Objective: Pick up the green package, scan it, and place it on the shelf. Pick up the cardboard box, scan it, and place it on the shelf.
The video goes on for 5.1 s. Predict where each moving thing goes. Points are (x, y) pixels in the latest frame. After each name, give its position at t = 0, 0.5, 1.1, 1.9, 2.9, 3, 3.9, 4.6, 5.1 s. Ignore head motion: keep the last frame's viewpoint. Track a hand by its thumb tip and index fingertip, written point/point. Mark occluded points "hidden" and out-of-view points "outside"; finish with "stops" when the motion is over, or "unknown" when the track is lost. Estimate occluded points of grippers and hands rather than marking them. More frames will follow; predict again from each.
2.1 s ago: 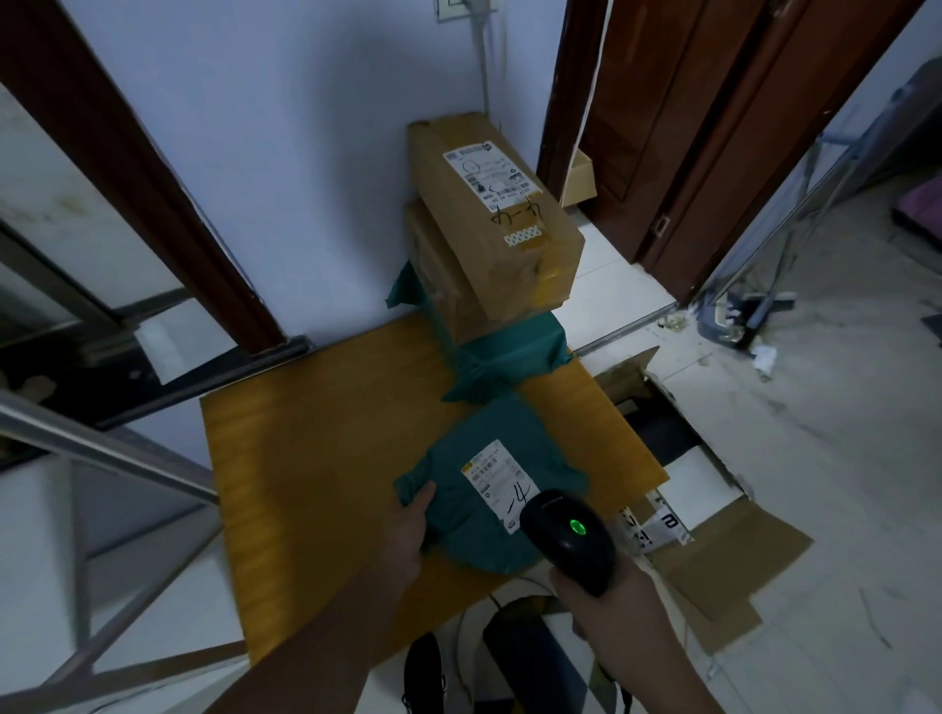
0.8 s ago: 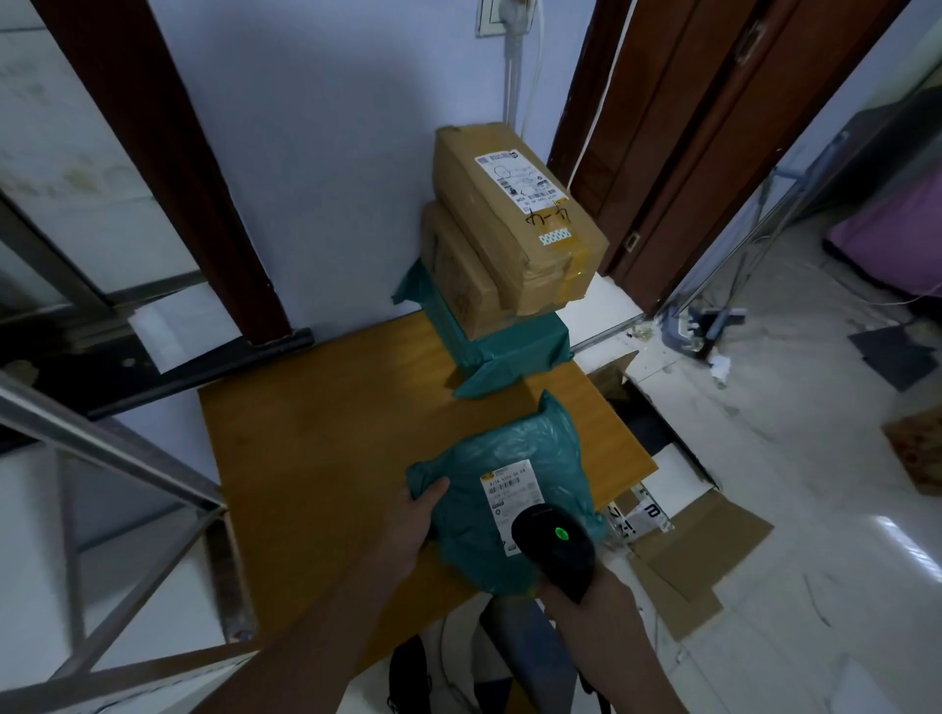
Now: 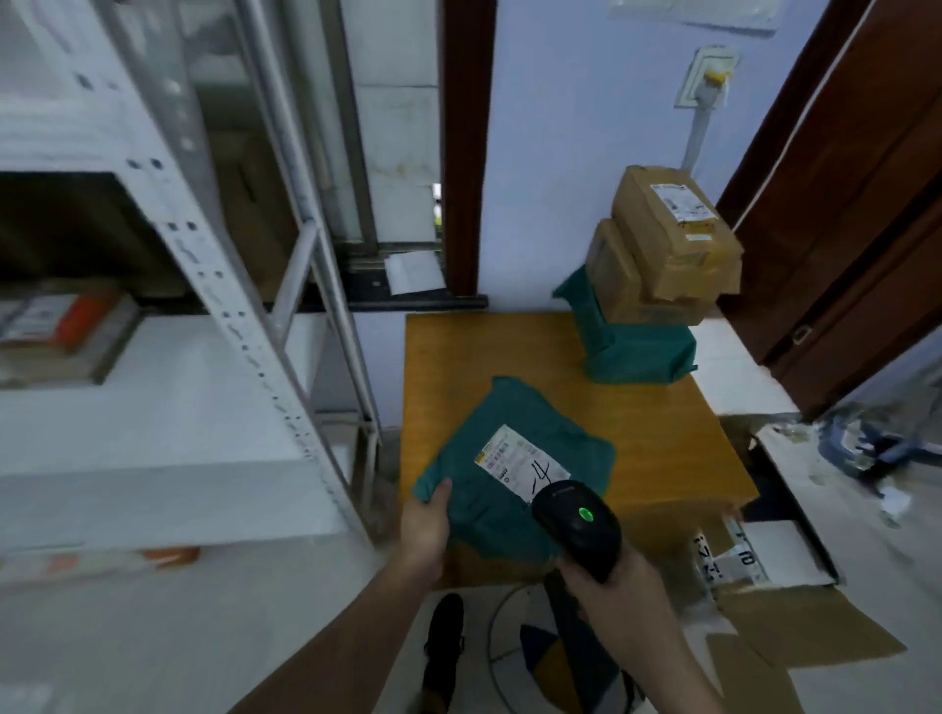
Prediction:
black barcode scanner: (578, 527) (334, 632) (21, 559) (69, 401) (46, 394) (45, 390) (201, 449) (506, 505) (679, 382)
soft green package: (514, 468) (201, 635) outside (16, 352) (2, 296) (13, 293) outside hidden hidden
left hand: (449, 481)/(454, 486) (206, 624)/(218, 621) outside (67, 405)/(84, 415) (110, 389)/(133, 368) (111, 380)/(131, 356) (232, 469)/(298, 445) (527, 425)/(542, 387) (639, 305)/(628, 314)
right hand: (558, 564)/(570, 566) (321, 694)/(324, 665) (2, 611)/outside (48, 434)/(58, 417) (16, 421)/(25, 418) (17, 418)/(20, 418) (172, 482)/(166, 489) (464, 531)/(471, 526) (637, 404)/(642, 403)

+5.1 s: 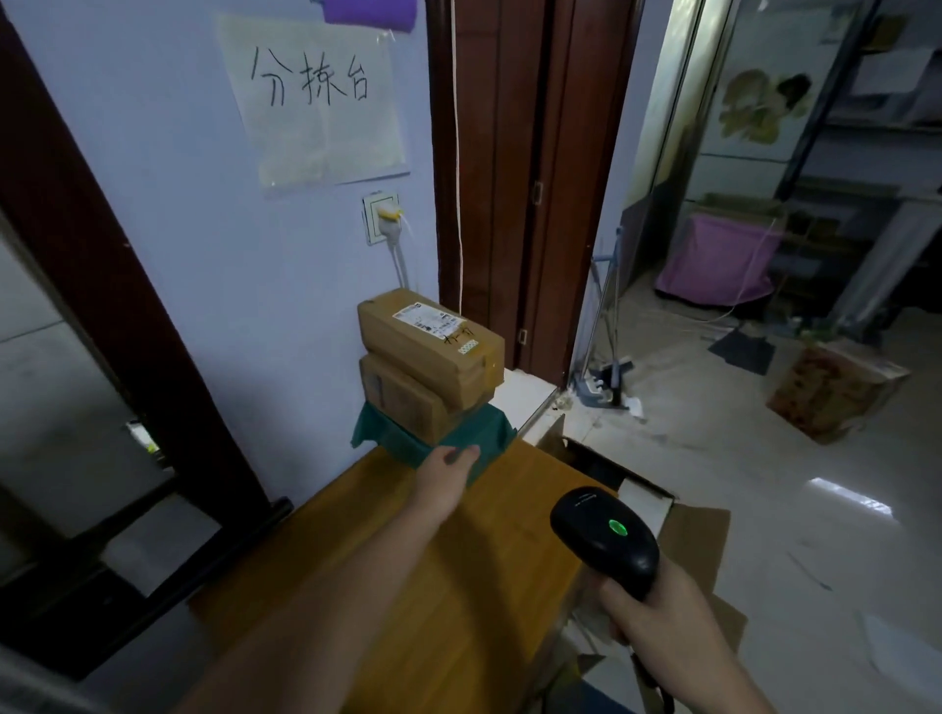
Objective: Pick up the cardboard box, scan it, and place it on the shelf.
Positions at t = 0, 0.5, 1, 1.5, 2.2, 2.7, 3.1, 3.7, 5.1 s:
black barcode scanner: (608, 540) (619, 467) (597, 446) (568, 455) (562, 484) (542, 515) (529, 533) (540, 569) hidden
long cardboard box with yellow tape: (431, 343) (440, 334) (462, 377) (449, 412) (452, 446) (445, 468) (441, 488) (424, 510) hidden
left hand: (474, 445)/(463, 451) (464, 338)/(450, 384) (507, 429)/(485, 444) (507, 488)/(459, 483) (508, 546)/(465, 521) (498, 574)/(457, 544) (488, 608)/(450, 566) (488, 632)/(437, 596) unknown
right hand: (594, 592)/(600, 590) (601, 502)/(603, 466) (588, 476)/(595, 479) (566, 489)/(589, 510) (555, 518)/(571, 541) (539, 554)/(551, 572) (528, 570)/(540, 594) (539, 619)/(555, 632) unknown

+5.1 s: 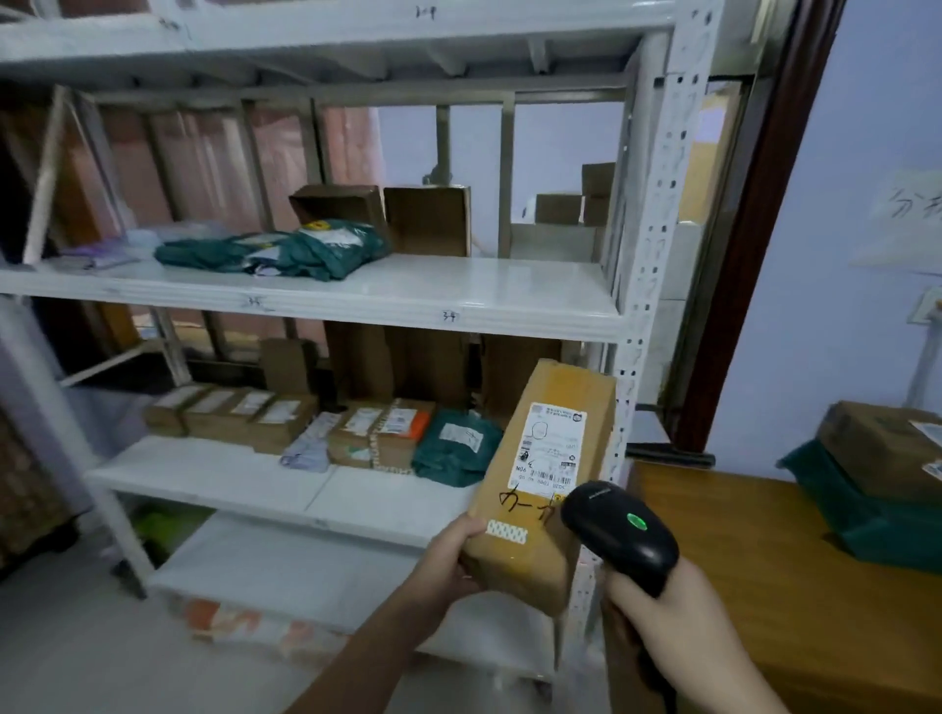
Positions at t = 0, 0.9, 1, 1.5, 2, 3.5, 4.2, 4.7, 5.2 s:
black barcode scanner: (624, 534) (434, 270) (420, 265) (377, 279) (397, 293) outside outside outside outside
long cardboard box with yellow tape: (542, 478) (372, 245) (367, 241) (361, 243) (353, 227) hidden hidden hidden hidden
cardboard box with green logo: (888, 446) (888, 446) (888, 446) (888, 446) (888, 446) (888, 446) (888, 446) (910, 452) (902, 460)
left hand: (487, 520)/(496, 522) (347, 237)/(365, 261) (339, 214)/(360, 255) (359, 253)/(360, 229) (377, 249)/(385, 218) (890, 480)/(897, 452) outside/(928, 461) (931, 438)/(869, 448) (910, 458)/(856, 468)
right hand: (599, 583)/(604, 583) (419, 294)/(422, 308) (406, 289)/(409, 303) (359, 299)/(361, 314) (379, 313)/(377, 321) (941, 526)/outside outside outside outside

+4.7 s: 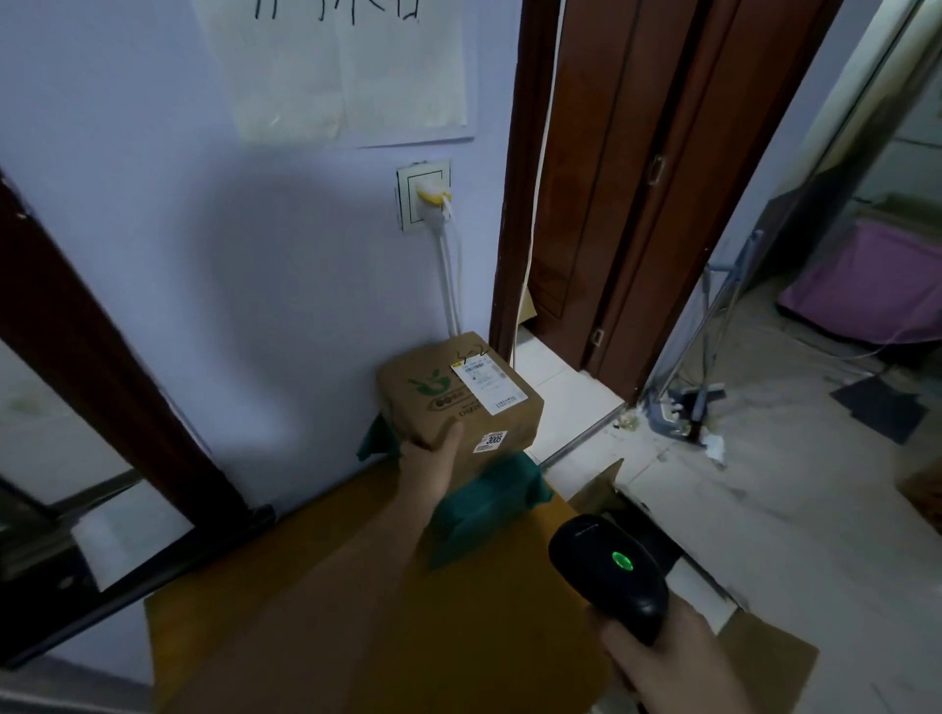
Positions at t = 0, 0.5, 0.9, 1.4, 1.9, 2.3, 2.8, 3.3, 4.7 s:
black barcode scanner: (611, 576) (605, 556) (601, 544) (626, 565) (621, 590) (602, 599) (578, 593) (573, 588) outside
cardboard box with green logo: (459, 403) (458, 404) (481, 470) (517, 515) (498, 532) (488, 535) (486, 535) (486, 535) outside
left hand: (462, 419)/(415, 438) (454, 444)/(415, 460) (475, 531)/(413, 504) (504, 598)/(435, 539) (484, 618)/(418, 557) (474, 626)/(414, 567) (464, 624)/(410, 565) (459, 626)/(409, 563) outside
right hand: (583, 625)/(592, 592) (574, 602)/(587, 591) (581, 593)/(599, 609) (606, 613)/(627, 640) (598, 631)/(614, 656) (579, 634)/(590, 667) (556, 630)/(566, 677) (549, 621)/(549, 635) outside

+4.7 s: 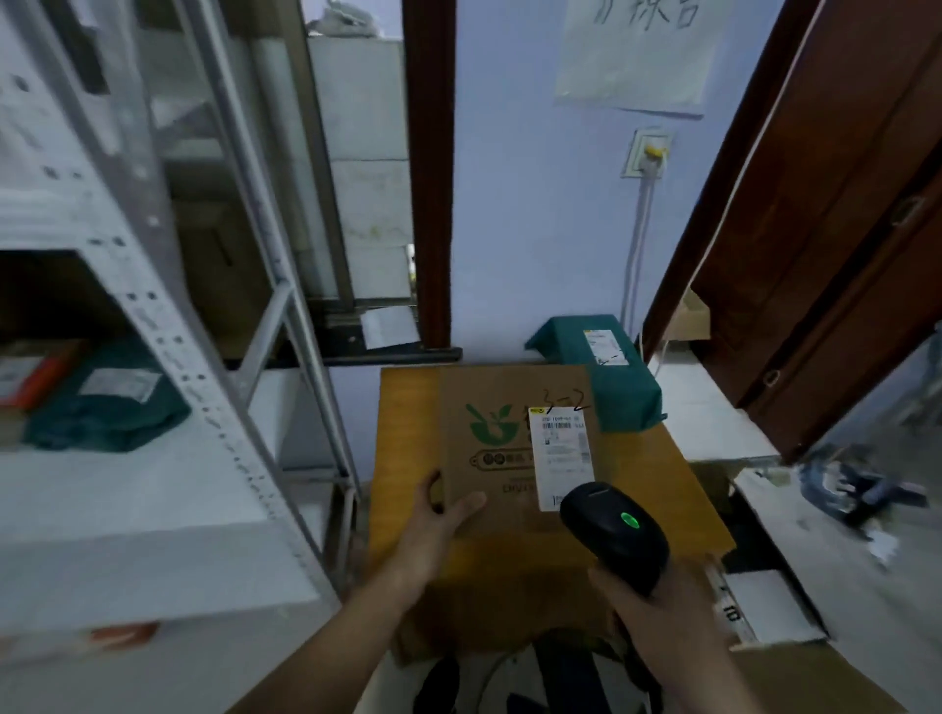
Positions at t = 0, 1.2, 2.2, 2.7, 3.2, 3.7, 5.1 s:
black barcode scanner: (617, 534) outside outside outside outside outside outside
cardboard box with green logo: (520, 448) outside outside outside outside outside (136, 104)
left hand: (488, 497)/(447, 470) outside outside outside outside outside outside/(46, 141)
right hand: (591, 573)/(607, 609) outside outside outside outside outside outside

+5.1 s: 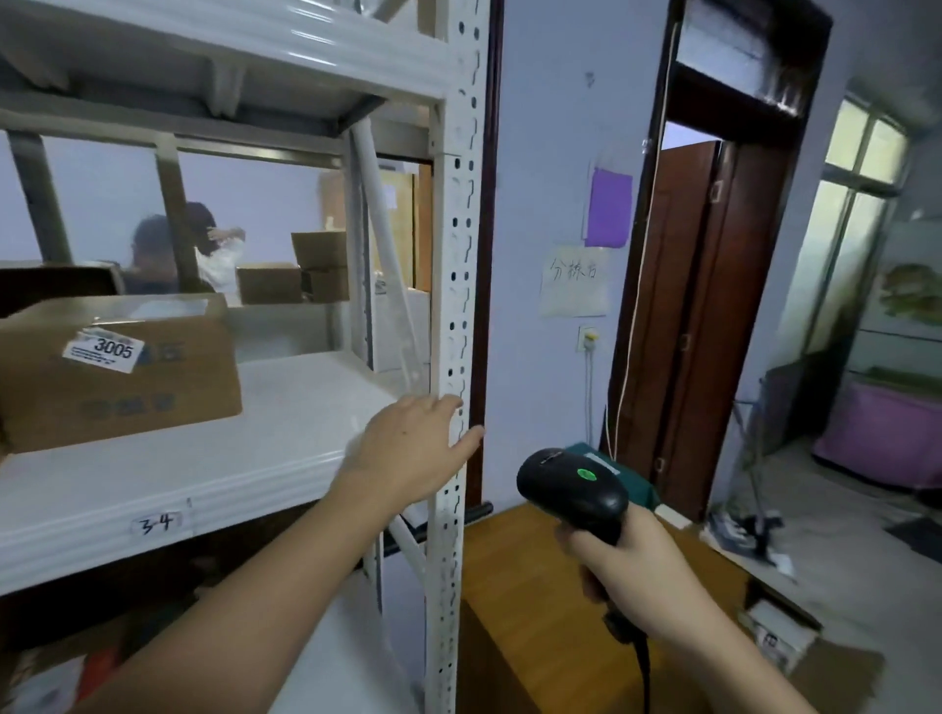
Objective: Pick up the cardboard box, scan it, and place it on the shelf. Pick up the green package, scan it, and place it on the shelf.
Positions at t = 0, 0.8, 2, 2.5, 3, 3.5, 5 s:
black barcode scanner: (577, 492) (720, 484) (682, 448) (678, 461) (672, 464) (669, 470) (674, 480)
boxy green package: (615, 474) (615, 474) (615, 474) (600, 477) (604, 481) (611, 501) (635, 509)
left hand: (482, 427)/(460, 399) (597, 443)/(574, 427) (621, 467)/(599, 473) (596, 498)/(597, 505) (611, 502)/(611, 507) (640, 511)/(600, 525) (655, 548)/(625, 526)
right hand: (560, 534)/(565, 538) (714, 512)/(721, 518) (681, 462)/(677, 456) (676, 472)/(678, 472) (670, 474)/(677, 480) (665, 479)/(675, 489) (668, 488)/(677, 499)

